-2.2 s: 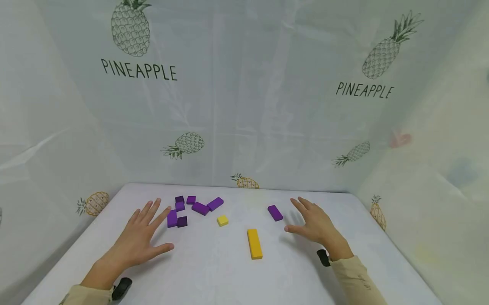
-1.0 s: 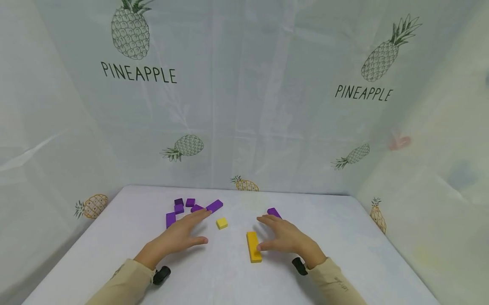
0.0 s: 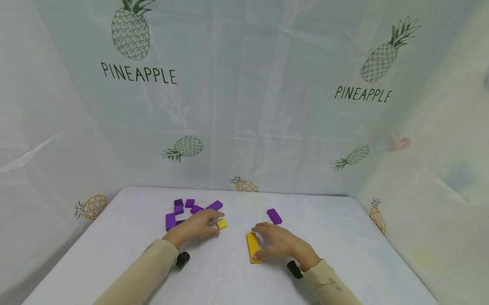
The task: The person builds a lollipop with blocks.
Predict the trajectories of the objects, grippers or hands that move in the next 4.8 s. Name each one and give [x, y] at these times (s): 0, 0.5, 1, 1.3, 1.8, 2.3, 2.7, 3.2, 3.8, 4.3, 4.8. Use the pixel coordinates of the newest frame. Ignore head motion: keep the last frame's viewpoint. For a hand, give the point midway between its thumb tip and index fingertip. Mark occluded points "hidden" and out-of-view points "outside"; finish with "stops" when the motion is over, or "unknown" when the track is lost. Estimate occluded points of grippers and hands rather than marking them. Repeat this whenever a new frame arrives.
long yellow block: [253, 248] [253, 248] [250, 252] [244, 257] [240, 261] [236, 264] stops
small yellow square block: [222, 225] [222, 224] [224, 227] [227, 232] [231, 240] [235, 241] stops
left hand: [221, 227] [222, 228] [225, 231] [228, 237] [232, 246] [235, 247] [235, 246] [235, 246] [234, 245] [234, 246] [227, 238]
right hand: [253, 247] [254, 250] [249, 254] [243, 259] [238, 264] [235, 270] stops

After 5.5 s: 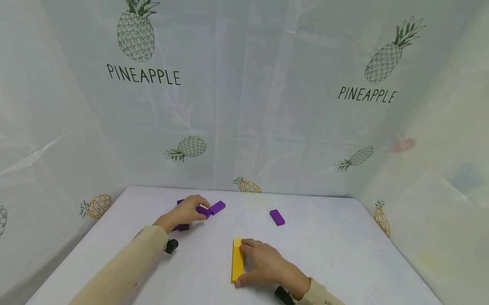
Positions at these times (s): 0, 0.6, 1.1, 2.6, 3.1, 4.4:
purple rectangular block: [202, 212] [203, 213] [205, 217] [237, 233] stops
left hand: [206, 216] [203, 217] [204, 220] [237, 236] stops

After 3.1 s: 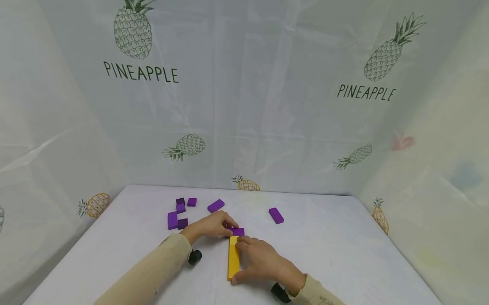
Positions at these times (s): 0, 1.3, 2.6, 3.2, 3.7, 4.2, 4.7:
dark purple square block: [183, 224] [183, 224] [183, 223] [189, 224] [206, 225] [222, 222] [231, 223]
left hand: [235, 235] [234, 234] [182, 227] [189, 228] [206, 229] [223, 225] [232, 225]

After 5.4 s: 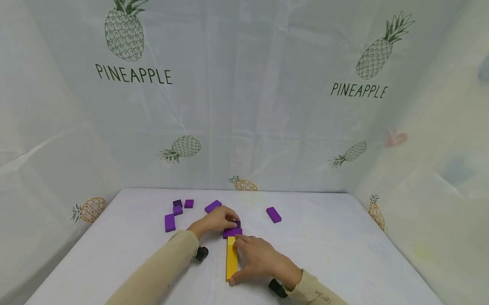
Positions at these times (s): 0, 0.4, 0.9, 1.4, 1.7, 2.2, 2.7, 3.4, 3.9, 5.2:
purple square block: [177, 211] [177, 211] [177, 211] [177, 211] [177, 211] [177, 211] [177, 210] [187, 214] [201, 219] [223, 222]
left hand: [238, 227] [240, 227] [240, 227] [231, 222] [214, 218] [186, 213] [178, 214] [185, 217] [200, 223] [225, 224]

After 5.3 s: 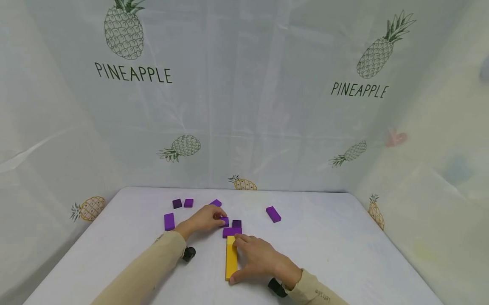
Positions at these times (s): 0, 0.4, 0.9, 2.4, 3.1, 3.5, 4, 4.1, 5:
purple rectangular block: [215, 203] [215, 203] [215, 203] [215, 203] [215, 203] [213, 207] [214, 212] [214, 213] [217, 221]
left hand: [226, 224] [229, 224] [230, 225] [214, 219] [212, 211] [212, 213] [214, 218] [214, 220] [217, 227]

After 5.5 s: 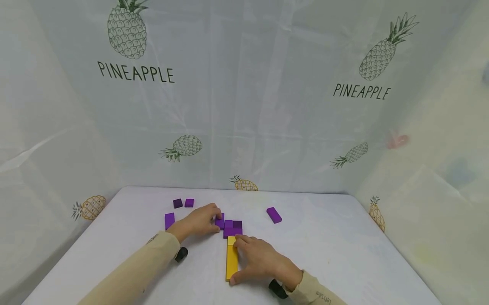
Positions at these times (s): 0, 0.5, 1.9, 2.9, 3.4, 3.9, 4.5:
right hand: [232, 268] [231, 268] [231, 267] [260, 225] [273, 219] stops

